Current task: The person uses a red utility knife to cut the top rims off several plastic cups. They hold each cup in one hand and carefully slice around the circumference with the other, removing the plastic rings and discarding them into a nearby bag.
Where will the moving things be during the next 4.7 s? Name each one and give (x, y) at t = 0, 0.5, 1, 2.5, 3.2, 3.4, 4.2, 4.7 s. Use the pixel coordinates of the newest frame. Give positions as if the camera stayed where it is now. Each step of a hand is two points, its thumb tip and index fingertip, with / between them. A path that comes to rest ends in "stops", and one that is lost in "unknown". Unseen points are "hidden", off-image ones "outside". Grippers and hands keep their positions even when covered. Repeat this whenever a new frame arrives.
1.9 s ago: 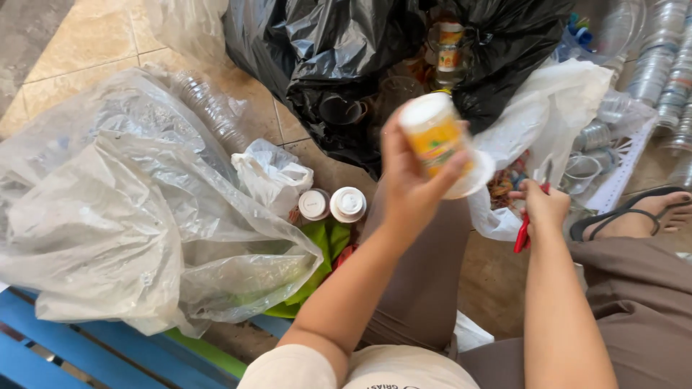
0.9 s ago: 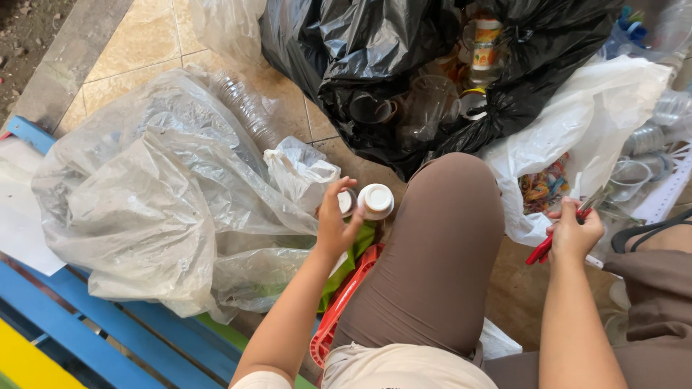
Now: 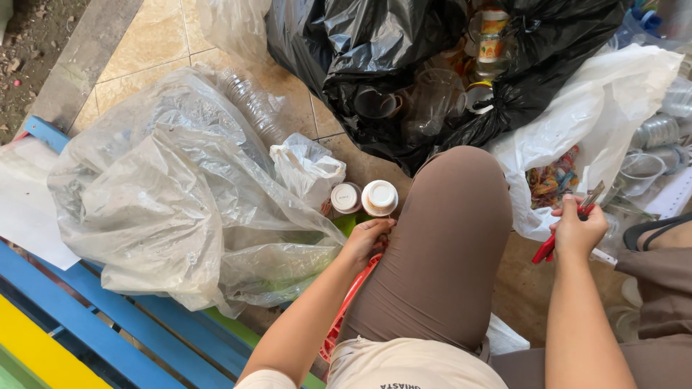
red utility knife: (567, 227) (565, 225) (558, 229) (651, 263) outside outside outside (572, 199)
orange Ale-Ale plastic cup: hidden hidden hidden (583, 105) (670, 311) outside (641, 185) (547, 143)
left hand: (390, 223)/(394, 223) (381, 235)/(386, 237) (307, 189)/(303, 202) (549, 130)/(561, 118) (653, 378)/(669, 351) (684, 347)/outside (641, 213)/(683, 160) (571, 157)/(538, 106)
right hand: (571, 198)/(570, 197) (567, 199)/(568, 199) (557, 205)/(557, 205) (662, 211)/(665, 205) outside outside outside (556, 204)/(575, 218)

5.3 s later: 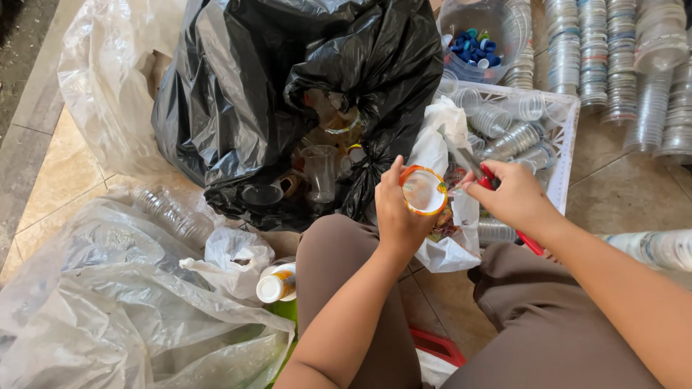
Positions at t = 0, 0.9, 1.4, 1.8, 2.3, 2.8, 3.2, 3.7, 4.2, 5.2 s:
red utility knife: (497, 194) (485, 192) (488, 191) (483, 197) (521, 169) (504, 211) (516, 211) (496, 194) (509, 200) (546, 225)
orange Ale-Ale plastic cup: (423, 192) (449, 202) (442, 200) (442, 201) (431, 217) (437, 205) (449, 210) (456, 222) (477, 235) (457, 253)
left hand: (446, 194)/(397, 160) (458, 201)/(444, 165) (456, 200)/(431, 163) (457, 218)/(437, 171) (445, 234)/(450, 186) (459, 229)/(428, 159) (467, 234)/(449, 169) (472, 241)/(467, 179) (487, 254)/(475, 205) (453, 277)/(464, 241)
right hand: (469, 191)/(469, 189) (458, 206)/(467, 199) (464, 200)/(469, 200) (468, 205)/(481, 212) (504, 177)/(510, 173) (472, 213)/(483, 214) (478, 203)/(470, 188) (467, 206)/(466, 193) (490, 215)/(484, 209) (528, 225)/(534, 220)

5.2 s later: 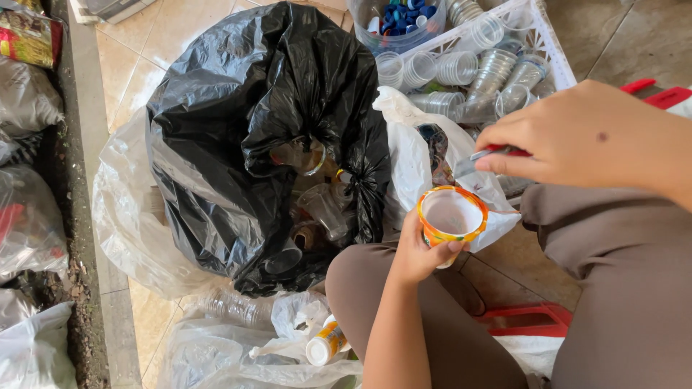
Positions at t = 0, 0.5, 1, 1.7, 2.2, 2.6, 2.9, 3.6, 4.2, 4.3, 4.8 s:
red utility knife: (508, 151) (538, 143) (543, 142) (544, 141) (546, 141) (544, 141) (543, 143) (548, 147) (541, 158) stops
orange Ale-Ale plastic cup: (451, 219) (447, 225) (441, 221) (440, 220) (440, 220) (442, 221) (440, 219) (428, 212) stops
left hand: (456, 245)/(454, 204) (450, 258)/(448, 203) (450, 250)/(443, 198) (449, 249)/(442, 203) (449, 248)/(440, 199) (452, 249)/(443, 200) (452, 248)/(441, 201) (447, 236)/(425, 189) stops
right hand: (486, 162)/(499, 151) (483, 169)/(502, 169) (491, 164)/(487, 165) (488, 162)/(475, 161) (486, 164)/(476, 163) (486, 167)/(476, 165) (484, 166)/(476, 165) (477, 161)/(473, 149) (483, 166)/(463, 160) (469, 170)/(462, 160) (468, 165)/(464, 156)

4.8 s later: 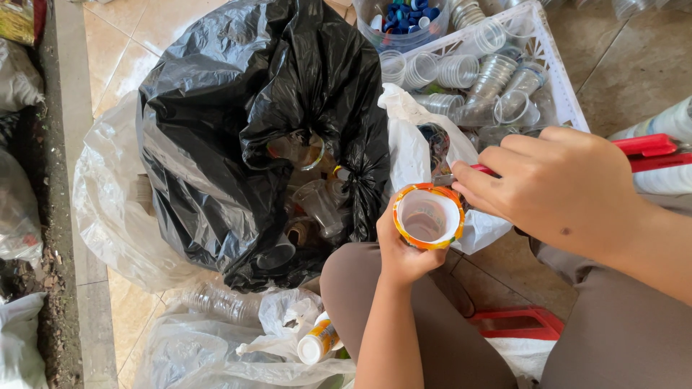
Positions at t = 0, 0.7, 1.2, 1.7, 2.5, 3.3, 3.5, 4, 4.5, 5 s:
red utility knife: (546, 163) (543, 160) (544, 158) (545, 161) (540, 153) (516, 185) (539, 177) (480, 162) (469, 151) (504, 134)
orange Ale-Ale plastic cup: (427, 217) (428, 215) (426, 216) (428, 217) (438, 216) (444, 217) (452, 208) (443, 208) (440, 200) (390, 188)
left hand: (445, 242)/(428, 190) (444, 242)/(428, 187) (443, 244)/(427, 188) (444, 243)/(429, 190) (450, 245)/(432, 189) (461, 249)/(437, 189) (459, 228)/(443, 179) (458, 230)/(441, 182) (463, 211)/(439, 188) (425, 193)/(384, 171)
right hand: (472, 167)/(468, 158) (462, 170)/(470, 160) (462, 173)/(471, 163) (463, 174)/(472, 163) (464, 168)/(486, 170) (474, 187)/(482, 200) (481, 174)/(482, 194) (457, 199)/(463, 185) (449, 166)/(455, 169) (495, 170)/(504, 162)

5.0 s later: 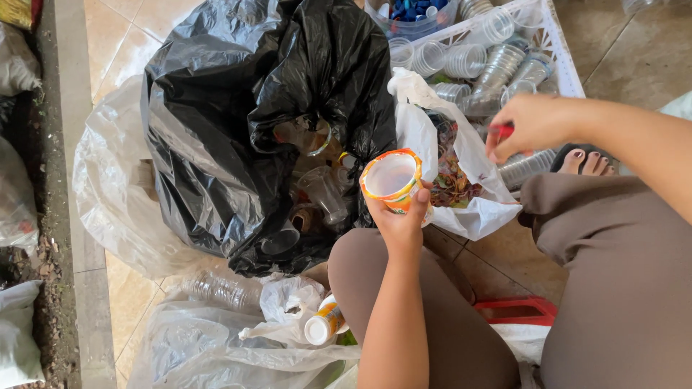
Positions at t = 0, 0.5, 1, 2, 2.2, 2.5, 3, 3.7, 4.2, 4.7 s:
red utility knife: (504, 132) (514, 145) (497, 142) (500, 160) (494, 168) (497, 166) (536, 151) (540, 168) (533, 167) (530, 171)
orange Ale-Ale plastic cup: (393, 183) (434, 180) (439, 184) (468, 196) (468, 194) (459, 187) (421, 164) stops
left hand: (427, 188)/(386, 166) (457, 195)/(421, 160) (462, 198)/(435, 157) (454, 189)/(460, 172) (449, 184)/(461, 165) (408, 180)/(419, 177) (419, 162)/(432, 142) (439, 174)/(420, 129) (444, 177)/(407, 126) (437, 169)/(414, 133)
right hand: (494, 167)/(503, 160) (476, 164)/(473, 169) (467, 169)/(465, 166) (479, 189)/(480, 176) (476, 193)/(481, 188) (484, 177)/(485, 174) (522, 165)/(516, 141) (520, 174)/(510, 145) (528, 177)/(514, 148) (521, 184)/(508, 151)

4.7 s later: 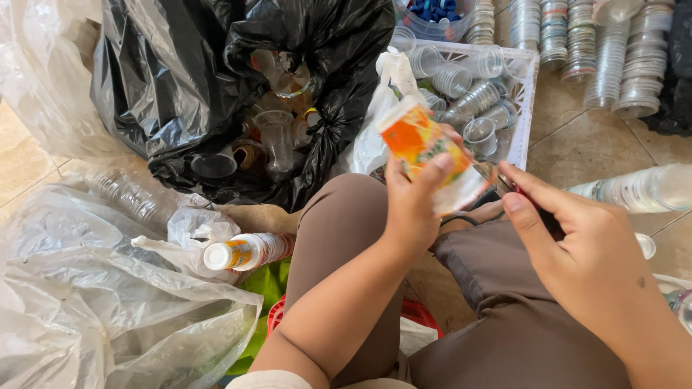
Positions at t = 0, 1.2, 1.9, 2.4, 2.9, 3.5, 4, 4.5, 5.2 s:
red utility knife: (523, 197) (552, 193) (528, 201) (540, 198) (530, 200) (516, 192) (509, 191) (551, 177) (520, 187)
orange Ale-Ale plastic cup: (430, 155) (428, 155) (434, 156) (430, 151) (420, 137) (432, 147) (423, 146) (460, 131) (434, 135)
left hand: (444, 163)/(435, 122) (413, 153)/(424, 117) (437, 156)/(422, 116) (428, 153)/(423, 111) (416, 134)/(413, 96) (428, 142)/(422, 114) (418, 139)/(406, 122) (474, 159)/(445, 104) (450, 146)/(394, 117)
right hand: (513, 204)/(510, 173) (529, 189)/(532, 162) (511, 210)/(508, 180) (518, 205)/(515, 170) (510, 205)/(510, 171) (498, 200)/(499, 164) (489, 198)/(497, 161) (536, 178)/(531, 150) (501, 195)/(507, 159)

